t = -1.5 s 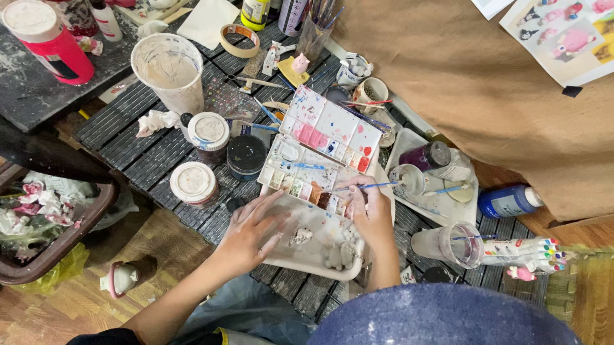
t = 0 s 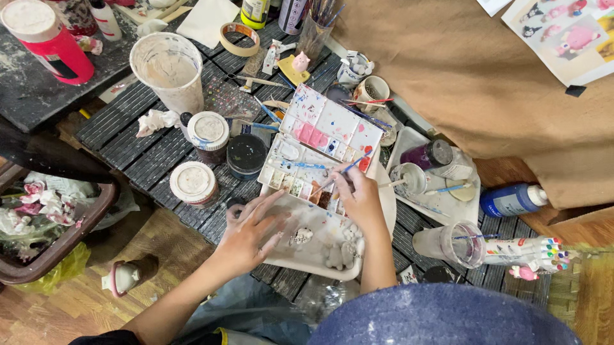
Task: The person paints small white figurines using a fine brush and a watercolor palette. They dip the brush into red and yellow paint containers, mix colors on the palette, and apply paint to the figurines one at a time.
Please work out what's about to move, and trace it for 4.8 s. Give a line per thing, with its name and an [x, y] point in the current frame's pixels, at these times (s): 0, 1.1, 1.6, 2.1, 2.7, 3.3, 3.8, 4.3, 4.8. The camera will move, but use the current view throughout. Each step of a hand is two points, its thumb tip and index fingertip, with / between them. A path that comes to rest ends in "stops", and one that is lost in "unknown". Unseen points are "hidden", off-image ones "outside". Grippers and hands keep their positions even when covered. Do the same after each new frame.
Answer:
fine blue paintbrush: [343, 172] [351, 175] [358, 169] [357, 175] [359, 175] [357, 174] stops
right hand: [337, 175]/[336, 173] [341, 179]/[339, 174] [346, 173]/[347, 169] [351, 176]/[349, 174] [347, 178]/[346, 176] [343, 174]/[342, 174] [344, 179]/[342, 177] [342, 181]/[341, 178] [344, 178]/[344, 173]

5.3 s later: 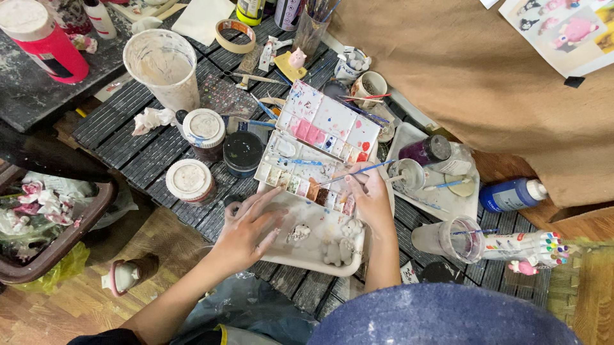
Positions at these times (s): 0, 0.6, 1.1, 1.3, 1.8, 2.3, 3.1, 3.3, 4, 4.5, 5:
fine blue paintbrush: [356, 172] [364, 179] [363, 182] [363, 180] [384, 198] [359, 296] [353, 289] [380, 298] [379, 298] [373, 297] [390, 293]
small brown and white figurine: [299, 233] [299, 233] [299, 233] [299, 233] [299, 233] [299, 233] [332, 255] [354, 267] [351, 279] [340, 271] [333, 260]
left hand: [276, 235]/[283, 216] [276, 235]/[282, 217] [276, 235]/[283, 216] [277, 235]/[283, 215] [276, 237]/[281, 218] [279, 241]/[282, 220] [295, 254]/[295, 240] [311, 269]/[314, 250] [342, 292]/[352, 263] [332, 282]/[339, 256] [324, 267]/[329, 243]
right hand: [347, 178]/[352, 172] [350, 184]/[356, 180] [354, 184]/[356, 174] [355, 184]/[361, 172] [386, 195]/[385, 199] [349, 270]/[349, 267] [326, 261]/[350, 262] [349, 275]/[377, 275] [353, 291]/[375, 286] [348, 282]/[369, 278] [386, 292]/[384, 285]

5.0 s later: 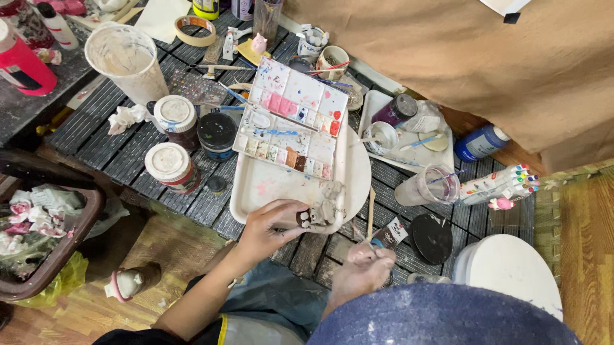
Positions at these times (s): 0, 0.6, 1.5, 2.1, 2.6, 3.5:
fine blue paintbrush: [369, 247] [360, 258] [353, 257] [352, 258] [369, 254] [379, 225]
left hand: [303, 230]/[303, 206] [312, 232]/[309, 210] [313, 231]/[309, 210] [312, 230]/[306, 210] [313, 235]/[310, 209] [312, 242]/[313, 215]
right hand: [365, 247]/[364, 241] [356, 250]/[351, 246] [354, 251]/[347, 245] [351, 253]/[346, 246] [369, 249]/[361, 242] [355, 222]/[353, 224]

